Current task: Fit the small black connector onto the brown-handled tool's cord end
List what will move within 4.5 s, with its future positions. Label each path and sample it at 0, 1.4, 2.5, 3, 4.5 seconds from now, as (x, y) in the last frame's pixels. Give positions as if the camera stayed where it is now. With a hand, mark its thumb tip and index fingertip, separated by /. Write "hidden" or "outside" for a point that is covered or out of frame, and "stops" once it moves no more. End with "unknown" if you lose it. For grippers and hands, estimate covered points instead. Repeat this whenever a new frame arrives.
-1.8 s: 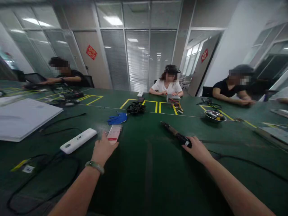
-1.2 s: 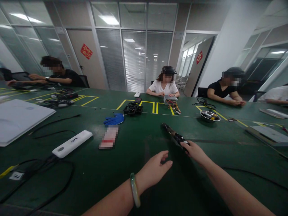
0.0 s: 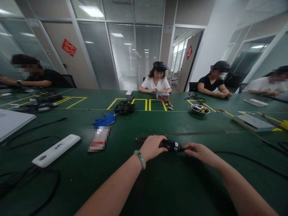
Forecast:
brown-handled electric screwdriver: (159, 143) (154, 139) (153, 146) stops
black cord with small connector: (185, 149) (180, 146) (181, 154) stops
left hand: (169, 150)/(167, 141) (160, 143)/(161, 135) (172, 156)/(176, 145) (177, 155)/(179, 152) (179, 154)/(179, 152)
right hand: (186, 152)/(184, 150) (178, 147)/(177, 147) (208, 157)/(203, 148) (195, 150)/(193, 150) (187, 157)/(186, 158)

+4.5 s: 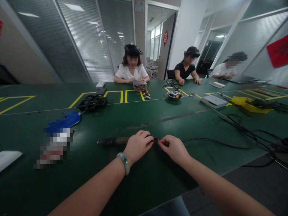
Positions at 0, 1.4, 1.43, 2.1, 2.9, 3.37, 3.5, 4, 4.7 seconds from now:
brown-handled electric screwdriver: (125, 142) (123, 141) (123, 141) (120, 142) (119, 142) stops
black cord with small connector: (158, 141) (157, 136) (157, 136) (152, 138) stops
left hand: (152, 143)/(153, 140) (150, 138)/(151, 137) (150, 138)/(151, 137) (147, 141)/(148, 138) (149, 134)/(147, 137) (146, 139)/(147, 137) (145, 140)/(146, 135) stops
right hand: (161, 144)/(160, 144) (161, 136)/(161, 136) (161, 136)/(160, 137) (154, 140)/(153, 141) (153, 139)/(152, 140) (153, 139)/(152, 139) (153, 140)/(151, 138) (149, 138)/(148, 139) (149, 139)/(149, 138)

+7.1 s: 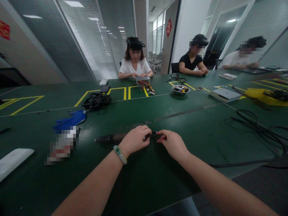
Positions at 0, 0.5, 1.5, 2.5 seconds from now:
right hand: (160, 139)/(157, 135) (154, 139)/(156, 138) stops

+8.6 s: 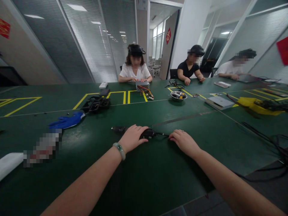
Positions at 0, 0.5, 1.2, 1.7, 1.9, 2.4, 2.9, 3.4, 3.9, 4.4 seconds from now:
brown-handled electric screwdriver: (134, 132) (122, 143) (121, 138) (121, 139) (120, 139) (119, 139) (119, 139) (119, 139) (121, 139) (122, 140)
black cord with small connector: (164, 135) (152, 139) (152, 139) (151, 141) (148, 140) (149, 140) (149, 139) (148, 140) (149, 145) (151, 150)
left hand: (148, 141)/(148, 128) (137, 141)/(139, 138) (148, 138)/(147, 136) (145, 142)/(147, 139) (144, 143)/(147, 138) (143, 143)/(145, 140) (144, 142)/(145, 140) (144, 142)/(145, 140) (144, 145)/(144, 145) (145, 144)/(145, 147)
right hand: (171, 138)/(170, 139) (163, 125)/(162, 126) (160, 137)/(157, 136) (152, 138)/(151, 137) (147, 141)/(147, 141) (149, 141)/(148, 142) (149, 139)/(147, 139) (149, 139)/(147, 139) (149, 145)/(148, 147) (156, 146)/(157, 143)

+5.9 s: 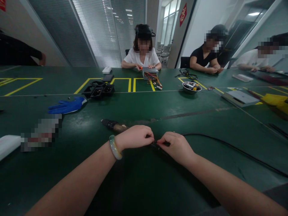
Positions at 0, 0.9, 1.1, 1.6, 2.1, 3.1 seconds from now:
left hand: (154, 140)/(153, 142) (154, 140)/(152, 142) (154, 141)/(152, 143) (154, 141)/(152, 143) (153, 141)/(151, 142) (134, 119)/(141, 118)
right hand: (160, 143)/(160, 145) (158, 145)/(158, 145) (157, 146)/(157, 145) (157, 147)/(157, 145) (156, 145)/(156, 144) (154, 148)/(154, 146)

